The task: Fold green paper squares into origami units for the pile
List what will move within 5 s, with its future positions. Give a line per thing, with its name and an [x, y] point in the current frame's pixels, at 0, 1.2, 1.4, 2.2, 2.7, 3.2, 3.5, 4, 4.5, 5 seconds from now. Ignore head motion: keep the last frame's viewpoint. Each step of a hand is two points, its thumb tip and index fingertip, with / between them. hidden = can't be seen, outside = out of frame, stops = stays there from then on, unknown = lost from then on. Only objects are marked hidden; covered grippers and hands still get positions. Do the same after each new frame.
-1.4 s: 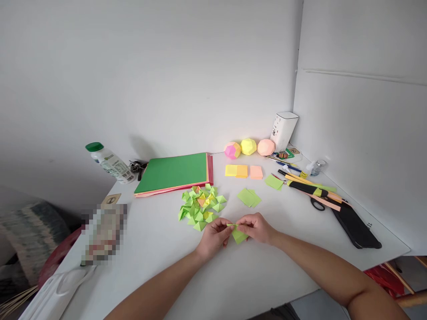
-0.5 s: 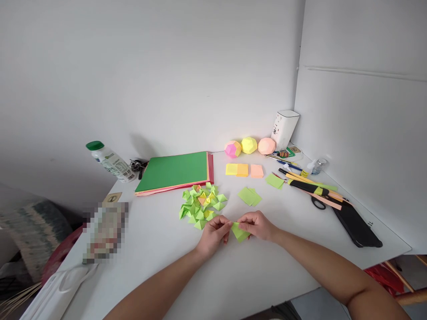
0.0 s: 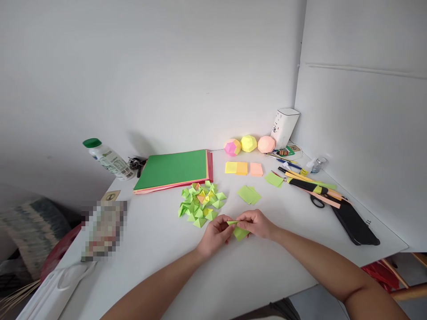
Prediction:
right hand: [238, 224]/[235, 225] [238, 224]/[236, 227] [240, 220]/[240, 224] [238, 224]/[237, 227] [241, 217]/[243, 222] [238, 224]/[240, 228] [241, 221]/[244, 226] [240, 225]/[240, 227] [243, 222]/[245, 225] [238, 220]/[240, 225]

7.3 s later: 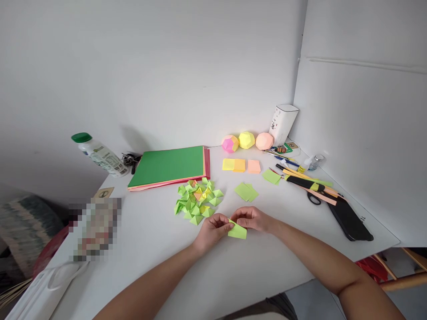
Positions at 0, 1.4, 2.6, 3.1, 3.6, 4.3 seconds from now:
partly folded green paper square: [237, 230] [232, 222] stops
left hand: [233, 224]/[228, 225] [231, 225]/[235, 214] [231, 225]/[238, 223] stops
right hand: [238, 221]/[232, 220] [236, 223]/[241, 223] [238, 217]/[237, 217] [238, 217]/[238, 217] [238, 216]/[240, 217] [241, 208]/[239, 215]

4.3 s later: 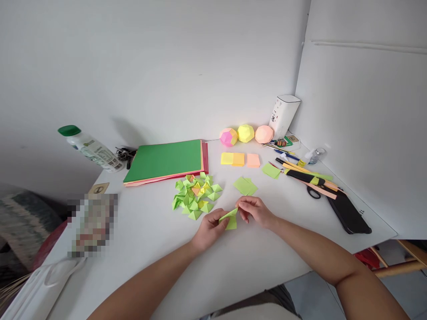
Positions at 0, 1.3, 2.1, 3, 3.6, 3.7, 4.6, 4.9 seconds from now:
left hand: [229, 219]/[235, 218] [230, 215]/[229, 217] [228, 211]/[225, 220] [231, 216]/[229, 220] [228, 213]/[226, 218] [231, 215]/[228, 221] [227, 212]/[224, 217] [233, 219]/[229, 223]
right hand: [241, 203]/[238, 210] [235, 216]/[232, 217] [236, 215]/[234, 217] [235, 218]/[234, 220] [235, 216]/[235, 220] [234, 217]/[235, 220] [237, 212]/[236, 210] [234, 220]/[236, 222]

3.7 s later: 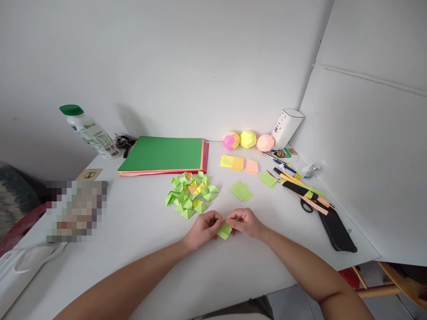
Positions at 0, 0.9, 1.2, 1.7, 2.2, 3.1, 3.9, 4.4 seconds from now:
partly folded green paper square: [224, 230] [222, 226] [221, 231] [221, 226] [225, 225] [220, 222] [224, 222] [226, 223]
left hand: [225, 220]/[220, 226] [221, 216]/[218, 220] [226, 223]/[222, 227] [221, 217]/[217, 220] [219, 214]/[216, 219] [216, 211]/[219, 221] [224, 223]/[223, 212] [224, 222]/[223, 214]
right hand: [228, 222]/[228, 225] [231, 217]/[230, 215] [227, 225]/[228, 227] [232, 217]/[234, 218] [233, 217]/[236, 220] [230, 217]/[232, 219] [230, 218]/[229, 220] [231, 216]/[235, 223]

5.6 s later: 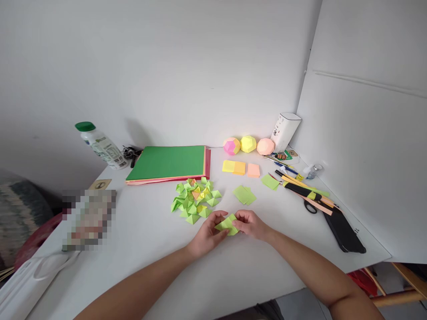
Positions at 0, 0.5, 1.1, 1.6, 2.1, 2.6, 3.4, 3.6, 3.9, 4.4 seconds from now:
left hand: [230, 229]/[227, 216] [229, 231]/[233, 219] [228, 227]/[231, 217] [229, 227]/[234, 225] [228, 228]/[232, 231] [228, 229]/[230, 235] stops

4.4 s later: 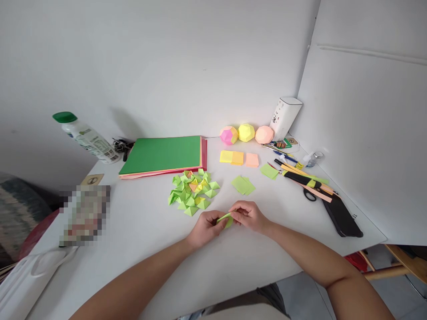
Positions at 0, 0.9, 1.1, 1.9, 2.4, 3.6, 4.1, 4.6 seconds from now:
left hand: [228, 219]/[229, 225] [226, 214]/[226, 219] [226, 214]/[225, 220] [222, 211]/[223, 222] [223, 215]/[222, 221] [227, 215]/[224, 219] stops

